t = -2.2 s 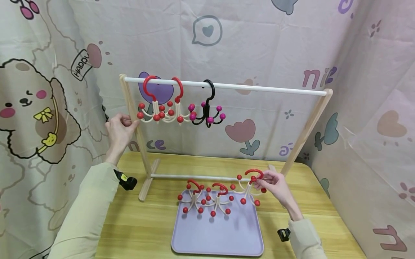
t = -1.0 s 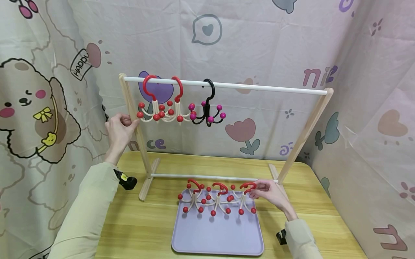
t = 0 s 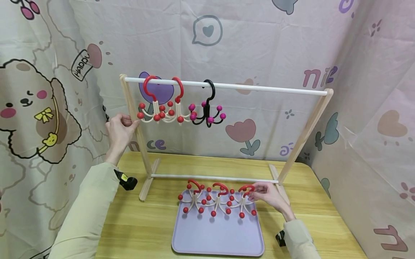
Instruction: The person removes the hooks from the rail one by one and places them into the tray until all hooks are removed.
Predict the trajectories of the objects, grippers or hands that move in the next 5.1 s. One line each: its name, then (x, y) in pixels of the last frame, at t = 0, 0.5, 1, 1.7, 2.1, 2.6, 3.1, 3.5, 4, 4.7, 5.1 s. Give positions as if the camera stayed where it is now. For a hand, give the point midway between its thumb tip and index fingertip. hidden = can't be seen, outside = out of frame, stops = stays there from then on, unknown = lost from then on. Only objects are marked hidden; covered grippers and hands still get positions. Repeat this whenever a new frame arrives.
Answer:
right hand: (247, 195) (247, 195) (247, 193) (247, 189) (246, 184) (241, 164) (235, 138) (228, 118) (216, 105) (207, 97) (206, 97)

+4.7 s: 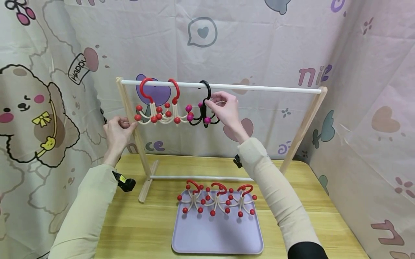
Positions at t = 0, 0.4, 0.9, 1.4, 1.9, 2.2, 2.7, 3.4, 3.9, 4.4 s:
black hook with magenta tips: (204, 111) (204, 111) (204, 111) (205, 110) (207, 107) (209, 106) (213, 114) (212, 141) (208, 167) (202, 188)
right hand: (203, 98) (202, 98) (201, 99) (204, 97) (207, 93) (210, 94) (216, 104) (215, 134) (211, 162) (205, 184)

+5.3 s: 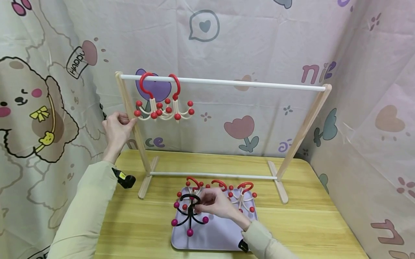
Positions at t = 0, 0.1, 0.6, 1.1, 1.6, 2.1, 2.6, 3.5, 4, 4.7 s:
right hand: (190, 209) (190, 210) (190, 215) (190, 217) (189, 218) (190, 218) (190, 218) (190, 216) (190, 210) (191, 200)

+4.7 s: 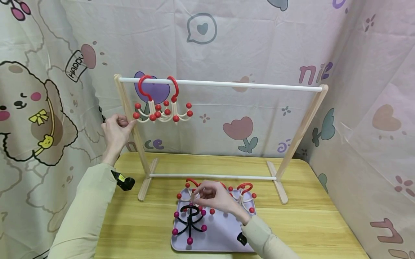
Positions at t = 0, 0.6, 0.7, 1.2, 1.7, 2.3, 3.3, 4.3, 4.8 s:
right hand: (190, 201) (194, 184) (195, 181) (195, 166) (196, 147) (193, 127) (180, 103) (171, 94) (170, 94)

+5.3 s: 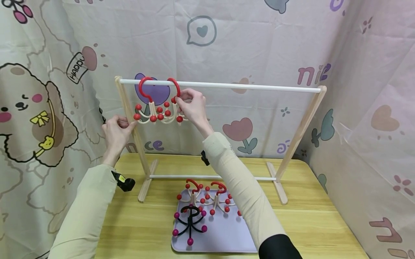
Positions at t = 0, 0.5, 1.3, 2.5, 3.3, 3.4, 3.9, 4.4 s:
red and cream multi-prong hook: (175, 109) (177, 108) (183, 105) (210, 123) (220, 162) (221, 166) (220, 186) (219, 201)
right hand: (171, 96) (174, 96) (181, 91) (214, 113) (225, 155) (226, 161) (227, 182) (225, 198)

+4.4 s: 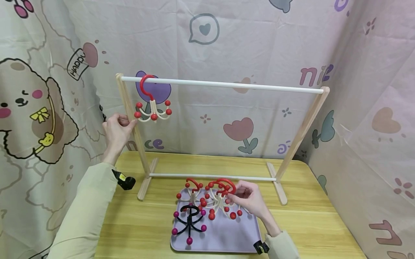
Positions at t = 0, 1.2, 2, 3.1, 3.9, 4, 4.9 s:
red and cream multi-prong hook: (220, 201) (218, 217) (220, 219) stops
right hand: (226, 198) (223, 212) (223, 214) (224, 218) (223, 216) (223, 216) (221, 207)

